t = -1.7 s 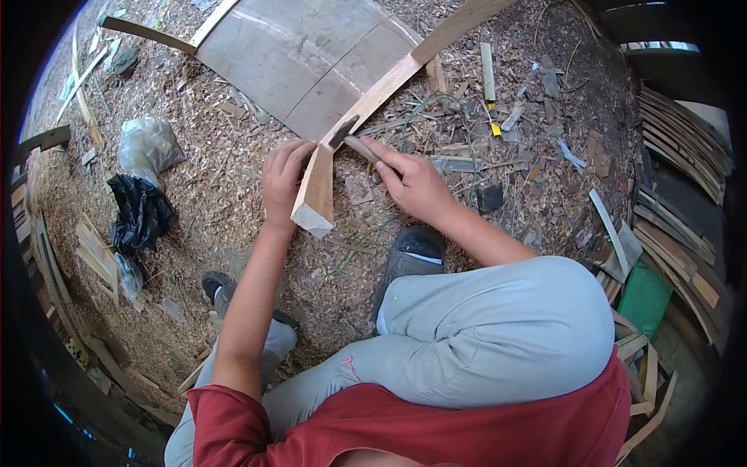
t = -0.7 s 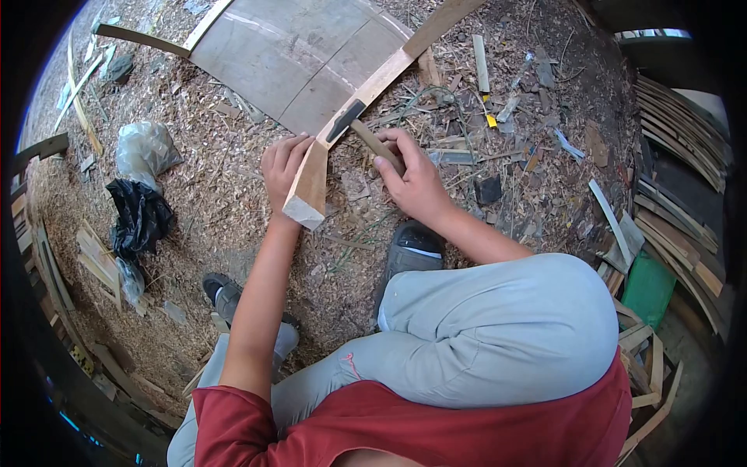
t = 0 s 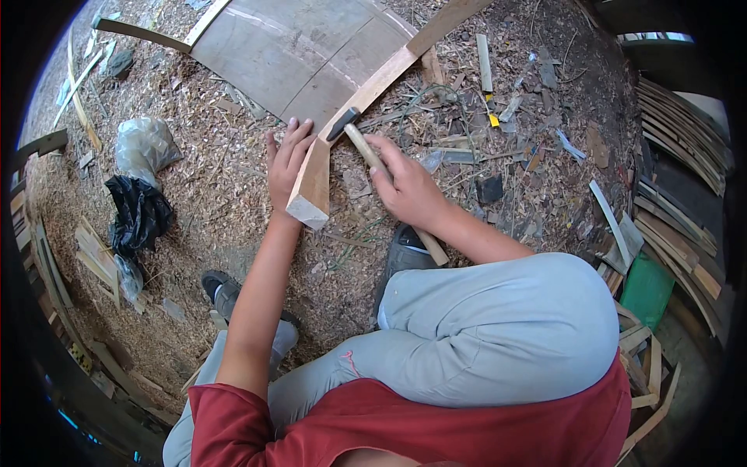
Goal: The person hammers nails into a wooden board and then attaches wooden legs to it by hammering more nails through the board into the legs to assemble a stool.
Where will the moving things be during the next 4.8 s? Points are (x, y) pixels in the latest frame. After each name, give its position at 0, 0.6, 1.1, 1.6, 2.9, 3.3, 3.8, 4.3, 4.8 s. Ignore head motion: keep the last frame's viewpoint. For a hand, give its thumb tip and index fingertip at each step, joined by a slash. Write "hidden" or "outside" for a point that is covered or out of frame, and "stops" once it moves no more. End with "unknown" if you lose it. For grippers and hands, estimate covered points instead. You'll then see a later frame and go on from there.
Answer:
wooden-handled hammer: (373, 158) (372, 157) (373, 161) (382, 148) (284, 137) (287, 127) (283, 134) (286, 125) (281, 126)
four-legged wooden stool: (303, 62) (306, 61) (305, 59) (306, 62) (282, 76) stops
left hand: (318, 151)/(315, 137) (317, 151)/(315, 136) (317, 151)/(316, 135) (318, 150)/(315, 136) (247, 149)/(245, 133) stops
right hand: (376, 167)/(369, 133) (377, 170)/(371, 139) (378, 170)/(373, 140) (380, 167)/(376, 137) (301, 146)/(286, 127) (300, 143)/(283, 125) (300, 145)/(282, 129) (298, 140)/(280, 125) (305, 137)/(283, 122)

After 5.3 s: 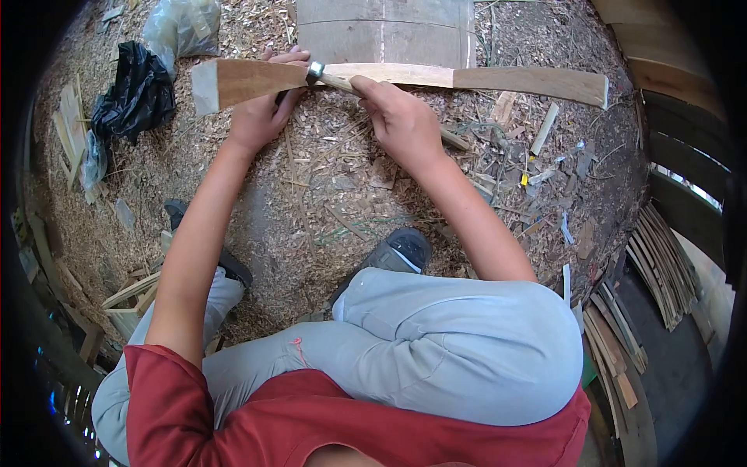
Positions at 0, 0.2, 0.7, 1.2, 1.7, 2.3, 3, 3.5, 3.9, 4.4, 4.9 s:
wooden-handled hammer: (350, 86) (349, 82) (436, 78) (346, 120) (337, 125) (327, 139) (391, 142) (390, 137) (402, 141) (403, 143) (397, 145)
four-legged wooden stool: (385, 33) (385, 30) (377, 14) (379, 24) (371, 38) (363, 41) (393, 15) (397, 12) (398, 7) (404, 13) (404, 14)
left hand: (301, 85)/(309, 63) (302, 85)/(309, 63) (300, 88)/(306, 68) (301, 87)/(306, 66) (304, 87)/(308, 65) (309, 91)/(315, 68) (365, 95)/(379, 81) stops
right hand: (372, 101)/(359, 79) (368, 99)/(359, 80) (435, 100)/(431, 98) (336, 126)/(342, 126) (328, 134)/(338, 127) (322, 140)/(330, 136) (377, 154)/(402, 135) (376, 151)/(402, 132) (387, 153)/(410, 135) (393, 156)/(410, 138) (388, 157)/(404, 139)

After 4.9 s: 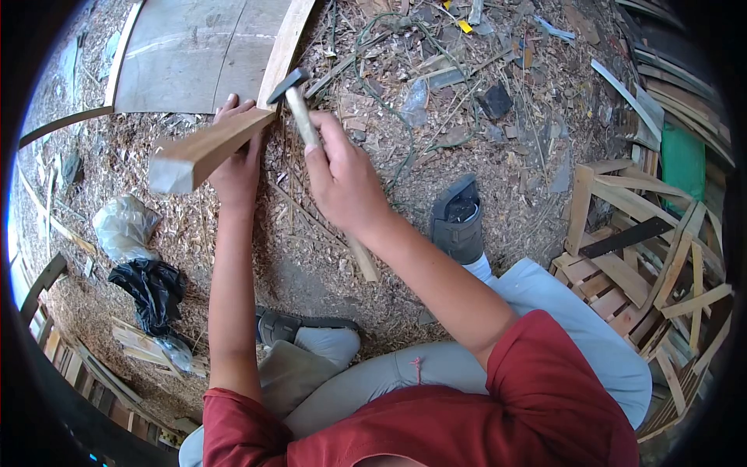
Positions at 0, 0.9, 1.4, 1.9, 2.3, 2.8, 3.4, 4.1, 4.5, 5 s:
wooden-handled hammer: (307, 131) (230, 66) (76, 174) (177, 202) (168, 205) (203, 167) (264, 128) (234, 141) (227, 152) (220, 158)
four-legged wooden stool: (198, 58) (158, 57) (98, 119) (106, 148) (99, 187) (123, 131) (139, 113) (148, 113) (124, 149) (132, 127)
left hand: (258, 122)/(253, 106) (212, 142)/(190, 141) (106, 224)/(124, 205) (117, 252)/(120, 246) (88, 278)/(101, 260) (156, 210)/(137, 210) (165, 211)/(152, 210) (190, 206)/(176, 205) (161, 250)/(139, 245) (117, 268)/(124, 232)
right hand: (310, 148)/(308, 120) (242, 83)/(252, 68) (91, 195)/(101, 156) (198, 207)/(175, 196) (186, 206)/(169, 200) (221, 175)/(201, 161) (280, 140)/(268, 120) (251, 140)/(243, 130) (243, 154)/(233, 145) (225, 172)/(228, 158)

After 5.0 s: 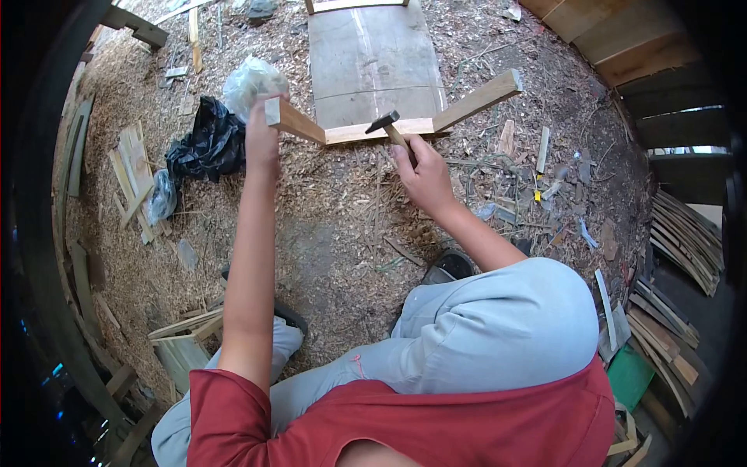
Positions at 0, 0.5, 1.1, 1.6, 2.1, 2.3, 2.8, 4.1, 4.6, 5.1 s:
wooden-handled hammer: (398, 141) (460, 134) (627, 168) (440, 144) (400, 132) (397, 122) (403, 156) (396, 156) (399, 144) (391, 132)
four-legged wooden stool: (373, 68) (414, 70) (435, 77) (459, 117) (440, 119) stops
left hand: (260, 103)/(281, 95) (400, 136)/(401, 139) (344, 65)/(331, 60) (394, 193)/(387, 182) (383, 201)/(378, 189) (372, 201)/(365, 178) (375, 201)/(368, 179) (374, 201)/(370, 185) (374, 200)/(367, 177) (375, 188)/(367, 152)
right hand: (395, 150)/(399, 146) (460, 143)/(459, 142) (623, 169)/(617, 151) (440, 160)/(435, 148) (405, 142)/(397, 121) (404, 133)/(393, 113) (411, 166)/(400, 147) (409, 175)/(388, 152) (407, 161)/(395, 132) (398, 137)/(386, 113)

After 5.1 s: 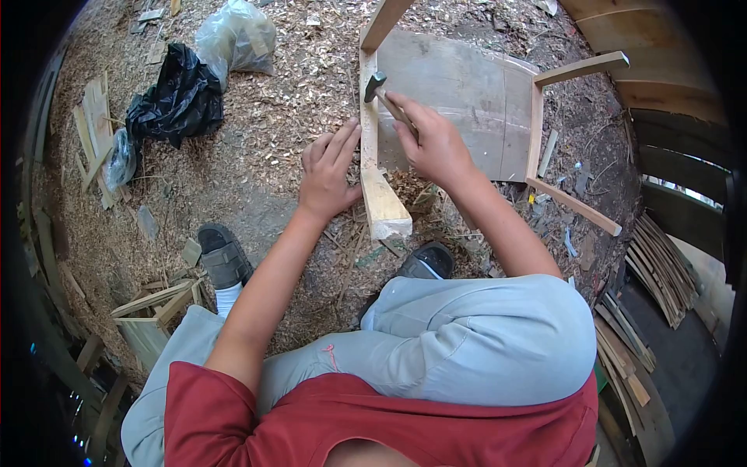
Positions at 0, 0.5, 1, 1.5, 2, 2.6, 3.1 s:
wooden-handled hammer: (396, 111) (402, 95) (385, 113) (392, 102) (401, 104) (390, 112) (402, 103)
right hand: (403, 118)/(394, 87) (400, 119)/(392, 85) (397, 126)/(385, 92) (397, 119)/(387, 89) (404, 118)/(401, 96) (404, 128)/(390, 104) (409, 125)/(395, 90)

